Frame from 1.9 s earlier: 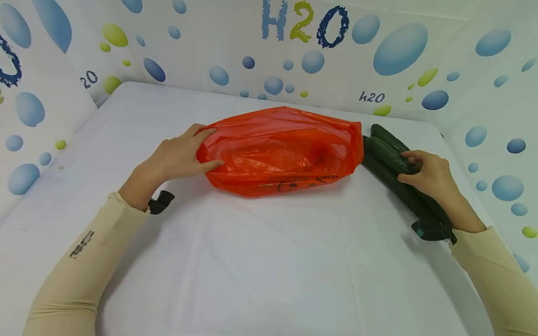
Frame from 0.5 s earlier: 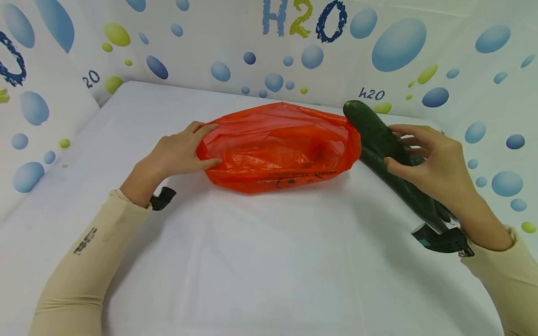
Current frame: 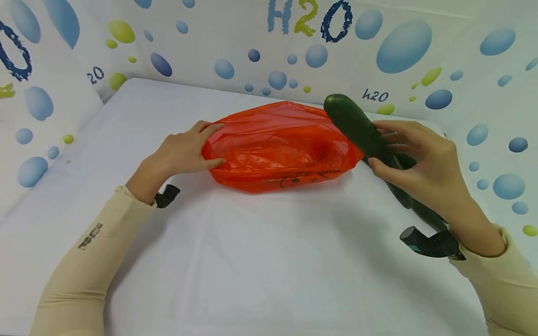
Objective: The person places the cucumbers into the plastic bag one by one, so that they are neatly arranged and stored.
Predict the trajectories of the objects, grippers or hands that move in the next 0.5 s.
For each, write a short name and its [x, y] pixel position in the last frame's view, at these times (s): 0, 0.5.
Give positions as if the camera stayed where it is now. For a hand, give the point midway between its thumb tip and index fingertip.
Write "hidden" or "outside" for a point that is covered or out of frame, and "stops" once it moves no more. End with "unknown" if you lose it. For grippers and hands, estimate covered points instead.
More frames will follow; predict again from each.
straight dark green cucumber: [370, 140] [340, 120]
right hand: [367, 145] [343, 130]

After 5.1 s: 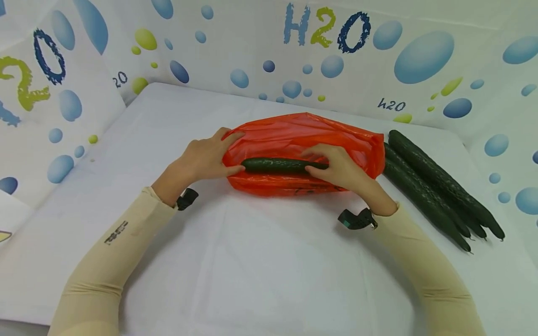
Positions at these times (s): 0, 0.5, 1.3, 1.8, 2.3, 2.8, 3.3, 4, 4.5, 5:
slightly curved dark green cucumber: [425, 189] [425, 189] [425, 189] [425, 189] [425, 189] [425, 189] [425, 189] [421, 179] [425, 176] [429, 158]
right hand: [297, 163] [314, 168] [362, 158] [390, 150] [387, 162] [389, 171] [390, 176] [391, 177] [394, 170] [408, 154]

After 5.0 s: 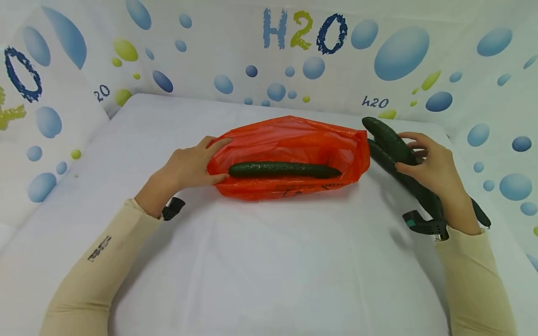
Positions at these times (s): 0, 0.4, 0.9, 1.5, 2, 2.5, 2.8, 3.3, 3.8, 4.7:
slightly curved dark green cucumber: [403, 154] [412, 139] [396, 139] [371, 136] [361, 123] [346, 112] [344, 104] [309, 125] [298, 136] [285, 153]
right hand: [392, 150] [404, 136] [389, 135] [369, 136] [362, 129] [346, 121] [345, 121] [312, 131] [296, 140] [269, 155]

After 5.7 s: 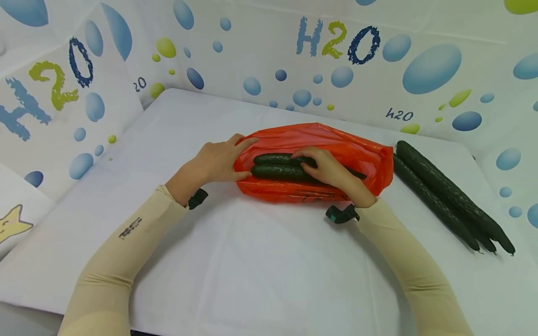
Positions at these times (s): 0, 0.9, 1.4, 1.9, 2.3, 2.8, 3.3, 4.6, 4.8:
right hand: [290, 162] [299, 167] [311, 170] [330, 171] [343, 175] [368, 171] [403, 156] [418, 170] [421, 172]

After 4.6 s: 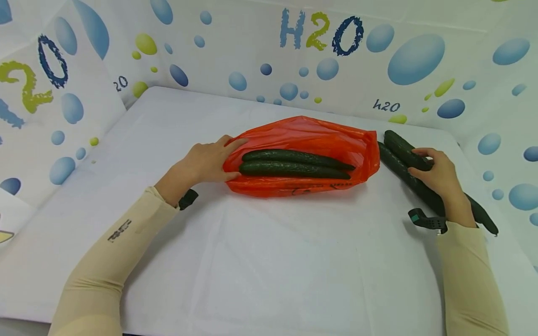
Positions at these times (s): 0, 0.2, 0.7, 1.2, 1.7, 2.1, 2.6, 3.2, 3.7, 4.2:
long cucumber with bent tip: [437, 179] [437, 179] [438, 178] [435, 170] [431, 153] hidden hidden [432, 134] [411, 123] [395, 109]
right hand: [406, 159] [408, 160] [410, 159] [411, 155] [412, 142] [411, 137] [419, 132] [408, 133] [406, 130] [395, 120]

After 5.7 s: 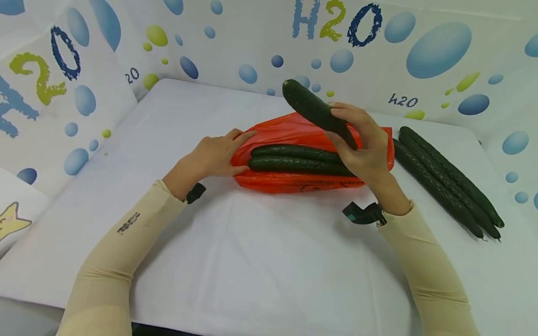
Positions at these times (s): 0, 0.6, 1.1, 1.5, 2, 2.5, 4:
long cucumber with bent tip: [328, 118] [312, 137] [311, 151] [312, 153] stops
right hand: [324, 124] [303, 140] [291, 151] [290, 152] [289, 156] [299, 155] [376, 150]

